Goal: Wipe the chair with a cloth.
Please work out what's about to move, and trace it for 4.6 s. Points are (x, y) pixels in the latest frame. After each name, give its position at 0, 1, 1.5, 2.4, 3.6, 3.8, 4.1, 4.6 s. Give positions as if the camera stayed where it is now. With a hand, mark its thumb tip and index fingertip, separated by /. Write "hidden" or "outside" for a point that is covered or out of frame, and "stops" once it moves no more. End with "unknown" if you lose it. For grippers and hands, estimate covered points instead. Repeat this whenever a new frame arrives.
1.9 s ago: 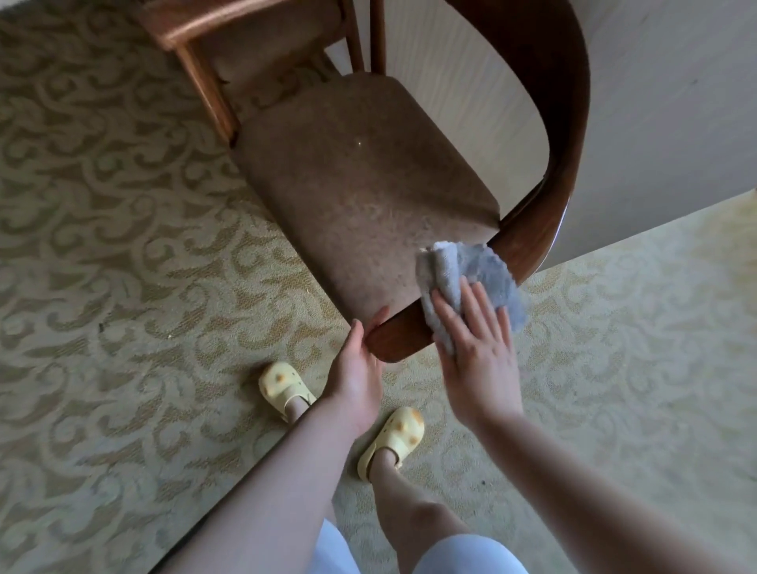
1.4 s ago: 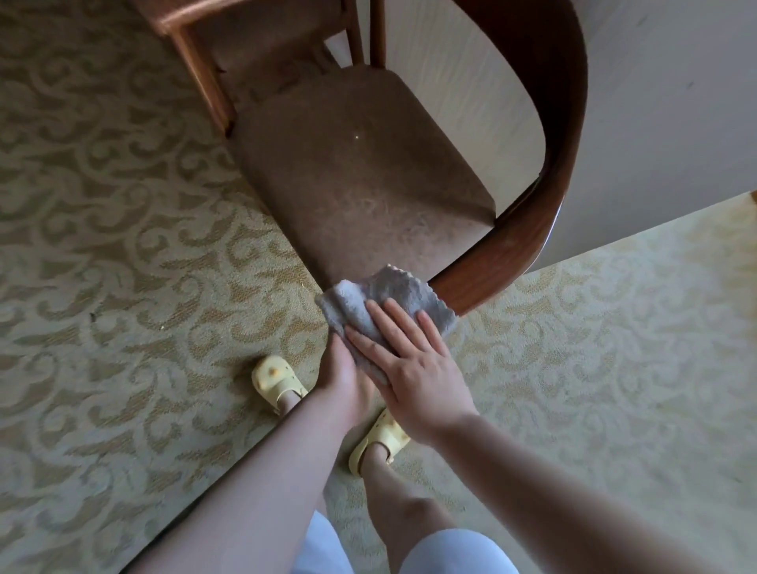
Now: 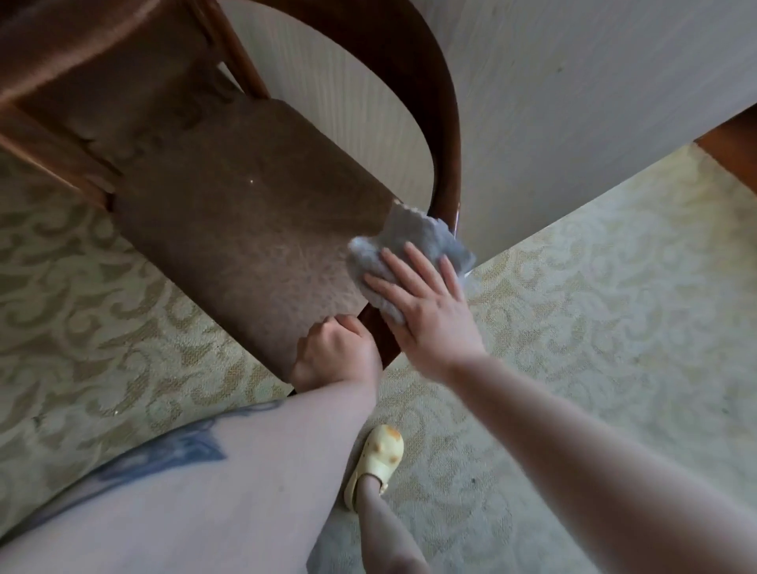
small gray cleaning cloth: (408, 256) (430, 256) (423, 225) (387, 286) (67, 297) (95, 239) (198, 168) outside
left hand: (330, 317)/(337, 330) (332, 316)/(340, 331) (332, 318)/(338, 332) (334, 317)/(342, 335) outside outside outside outside
right hand: (381, 305)/(367, 276) (409, 313)/(400, 278) (397, 272)/(384, 245) (373, 325)/(361, 309) (172, 381)/(127, 217) (218, 331)/(166, 146) (296, 242)/(269, 99) (29, 128)/(57, 40)

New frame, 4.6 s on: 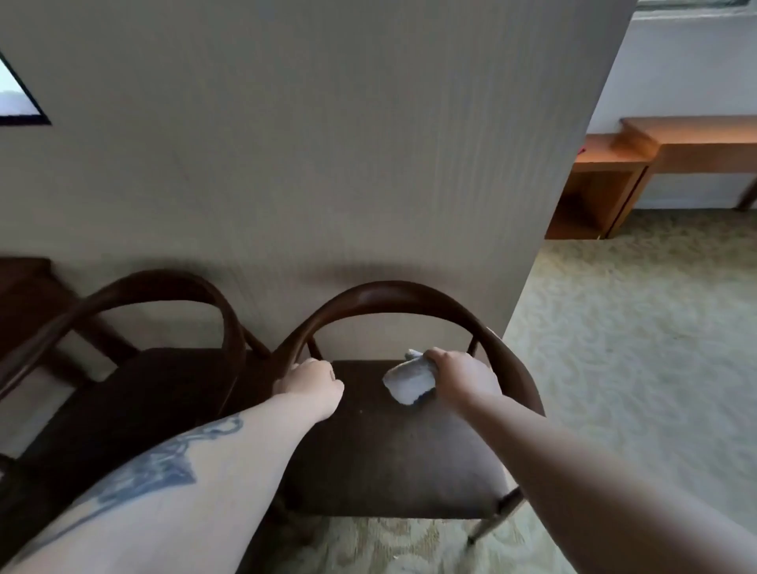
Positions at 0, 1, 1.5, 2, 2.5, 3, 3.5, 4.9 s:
small gray cleaning cloth: (410, 378) (391, 460) (351, 480) (342, 464) (374, 448) (342, 436) (374, 451) (437, 428)
left hand: (331, 374)/(332, 379) (337, 467)/(337, 460) (312, 491)/(310, 466) (306, 457)/(294, 447) (317, 461)/(300, 451) (320, 452)/(297, 449) (367, 456)/(354, 439) (369, 452)/(347, 434)
right hand: (444, 377)/(422, 354) (398, 460)/(399, 460) (352, 517)/(341, 491) (347, 495)/(341, 465) (366, 484)/(365, 451) (341, 470)/(334, 445) (374, 498)/(365, 460) (430, 466)/(427, 429)

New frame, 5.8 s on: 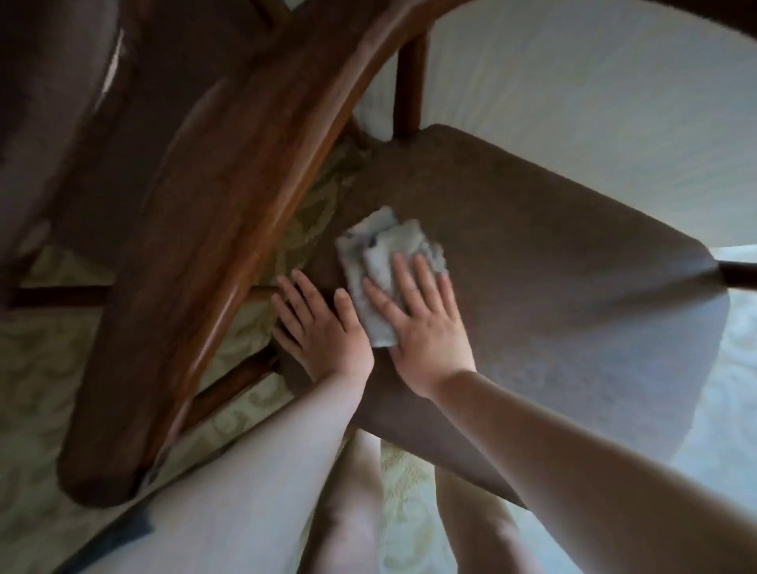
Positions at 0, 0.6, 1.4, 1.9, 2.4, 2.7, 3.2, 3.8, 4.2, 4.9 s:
small gray cleaning cloth: (388, 266) (314, 265) (424, 184) (685, 278) (690, 392) (513, 315) (609, 475) (636, 391) (645, 330) (368, 378)
left hand: (332, 291)/(290, 273) (307, 301)/(265, 303) (423, 261)/(376, 223) (524, 333)/(488, 275) (509, 370)/(487, 308) (423, 371)/(412, 314) (451, 411)/(444, 352) (502, 428)/(504, 371) (488, 386)/(493, 336) (327, 352)/(304, 310)
right hand: (390, 324)/(374, 271) (352, 289)/(307, 263) (430, 230)/(415, 175) (624, 325)/(681, 279) (616, 411)/(692, 386) (508, 374)/(511, 323) (532, 504)/(600, 472) (577, 430)/(616, 388) (598, 378)/(624, 330) (378, 442)/(345, 402)

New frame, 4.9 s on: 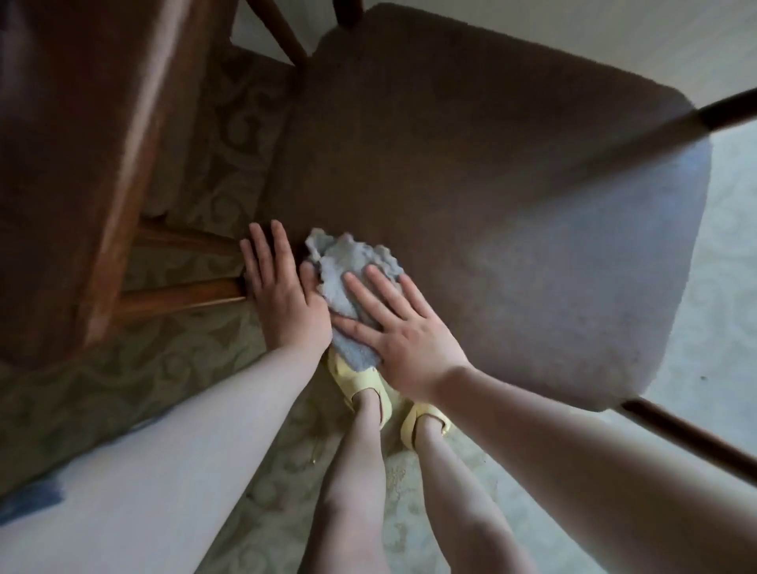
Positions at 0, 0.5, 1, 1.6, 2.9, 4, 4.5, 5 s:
small gray cleaning cloth: (351, 284) (277, 261) (272, 240) (343, 34) (627, 257) (530, 249) (571, 161) (569, 174)
left hand: (303, 261)/(271, 222) (272, 253)/(239, 230) (266, 243)/(228, 231) (303, 198)/(257, 181) (431, 238)/(420, 184) (488, 304)/(489, 246) (423, 254)/(406, 201) (358, 222)/(333, 169)
right hand: (372, 348)/(330, 311) (303, 317)/(268, 289) (303, 302)/(258, 264) (359, 91)/(334, 36) (570, 321)/(605, 266) (529, 306)/(522, 260) (536, 226)/(550, 169) (520, 239)/(542, 183)

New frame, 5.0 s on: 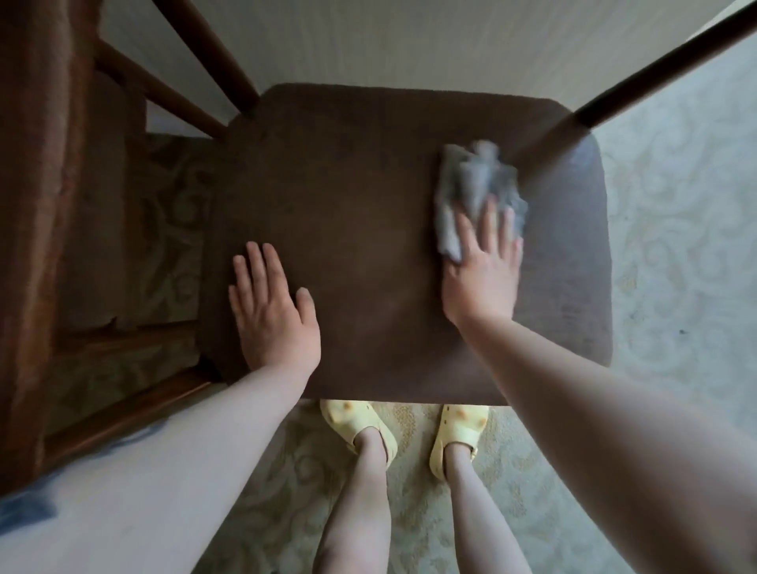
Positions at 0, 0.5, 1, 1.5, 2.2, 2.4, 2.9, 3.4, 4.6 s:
small gray cleaning cloth: (477, 196) (444, 258) hidden hidden hidden hidden hidden hidden hidden
left hand: (297, 286)/(260, 245) (333, 302)/(313, 242) unknown
right hand: (452, 263)/(457, 209) (490, 289)/(451, 224) unknown

